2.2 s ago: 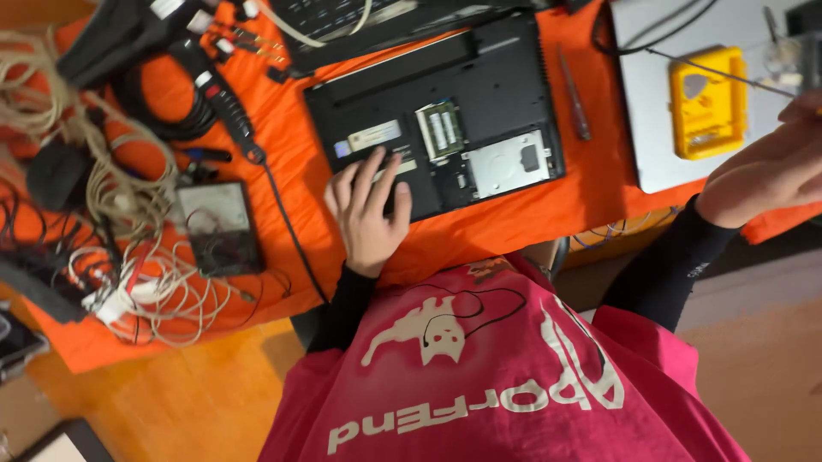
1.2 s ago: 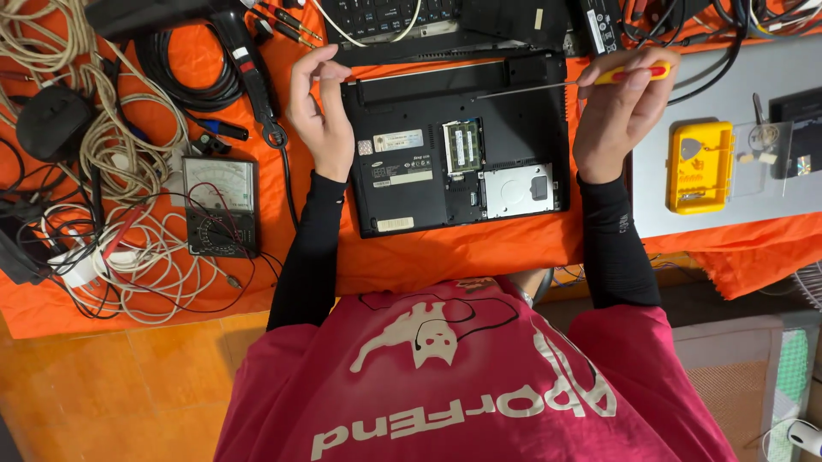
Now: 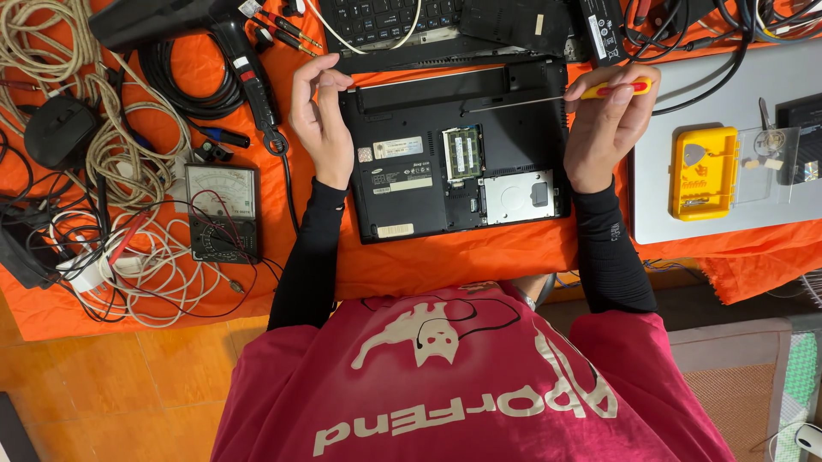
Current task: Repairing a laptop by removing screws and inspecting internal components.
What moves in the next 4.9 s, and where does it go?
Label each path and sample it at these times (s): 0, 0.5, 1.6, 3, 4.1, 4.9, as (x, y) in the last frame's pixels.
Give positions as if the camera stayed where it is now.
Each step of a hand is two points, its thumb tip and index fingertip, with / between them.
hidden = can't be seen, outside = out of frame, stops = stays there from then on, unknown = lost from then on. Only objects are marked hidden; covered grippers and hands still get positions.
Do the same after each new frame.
long screwdriver with yellow and red handle: (565, 98) (561, 99) (561, 98) (449, 92) (458, 112) (476, 109)
left hand: (328, 79)/(335, 59) (329, 80)/(336, 59) (330, 79)/(340, 63) (452, 97)/(455, 80) (446, 98)/(446, 78) (443, 101)/(445, 78)
right hand: (625, 87)/(612, 87) (620, 88)/(608, 89) (613, 87)/(608, 85) (471, 113)/(451, 85) (466, 122)/(453, 90) (484, 112)/(458, 78)

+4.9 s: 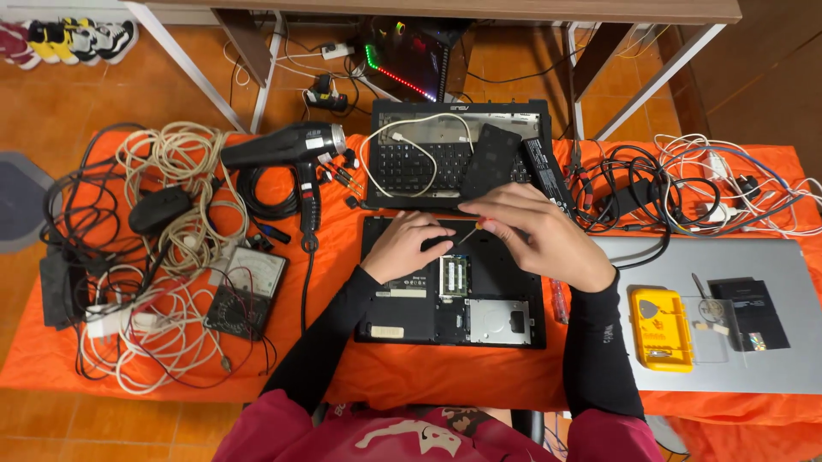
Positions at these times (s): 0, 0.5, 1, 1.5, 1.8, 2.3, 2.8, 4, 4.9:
right hand: (481, 230)/(466, 207) (483, 223)/(469, 195) (478, 219)/(461, 197) (471, 231)/(458, 214) (473, 223)/(458, 208) (470, 225)/(455, 209) (468, 231)/(460, 218) stops

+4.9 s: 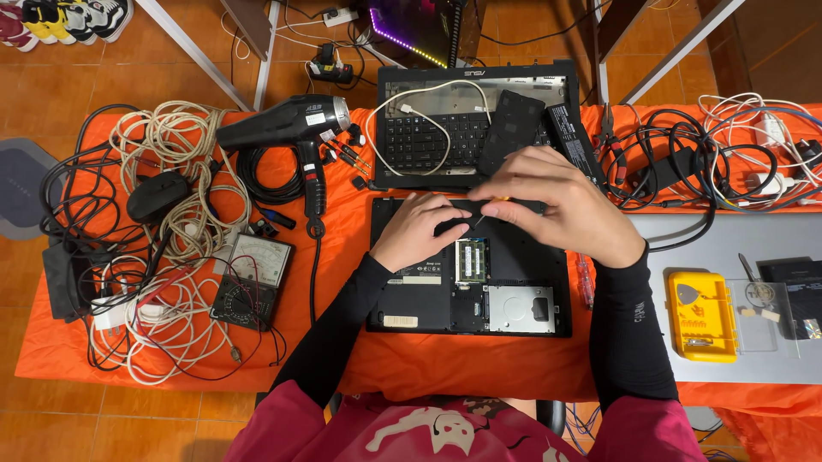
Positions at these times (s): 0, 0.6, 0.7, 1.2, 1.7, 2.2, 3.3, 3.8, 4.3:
right hand: (487, 216)/(476, 198) (491, 212)/(474, 186) (493, 209)/(475, 183) (493, 209)/(475, 178) (493, 209)/(476, 183) (491, 216)/(475, 192) (493, 221)/(479, 197) (492, 211)/(487, 192) (490, 209)/(478, 186)

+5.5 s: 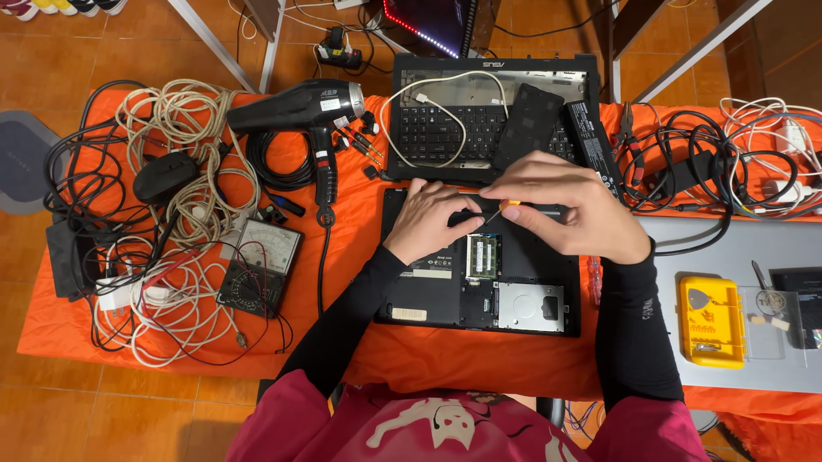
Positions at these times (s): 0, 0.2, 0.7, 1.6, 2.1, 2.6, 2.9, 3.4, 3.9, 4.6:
long screwdriver with yellow and red handle: (502, 208) (501, 209) (505, 206) (511, 200) (511, 200) (515, 199) stops
right hand: (504, 215)/(491, 196) (507, 212)/(499, 196) (509, 210)/(502, 192) (513, 205)/(499, 178) (511, 202)/(500, 180) (516, 204)/(508, 180) (516, 203)/(504, 171) (520, 201)/(506, 176) (519, 202)/(505, 177) (527, 193)/(511, 175)

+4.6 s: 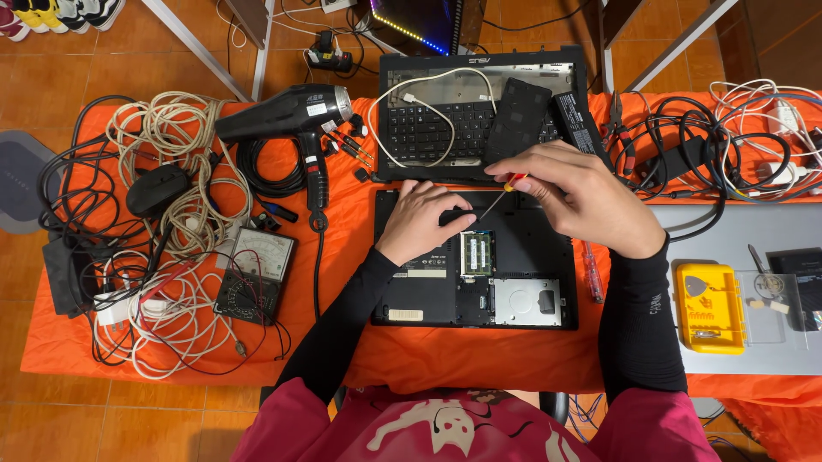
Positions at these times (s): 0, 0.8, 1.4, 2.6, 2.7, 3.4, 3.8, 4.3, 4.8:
long screwdriver with yellow and red handle: (506, 190) (507, 192) (514, 176) (517, 178) (520, 180) (518, 179) (512, 188) (509, 189) (506, 193)
right hand: (514, 187)/(496, 170) (514, 190)/(495, 168) (517, 167)/(509, 132) (534, 161)/(511, 144) (545, 168)/(515, 155) (535, 164)/(513, 145) (517, 189)/(504, 159) (516, 189)/(499, 157) (509, 197)/(494, 165)

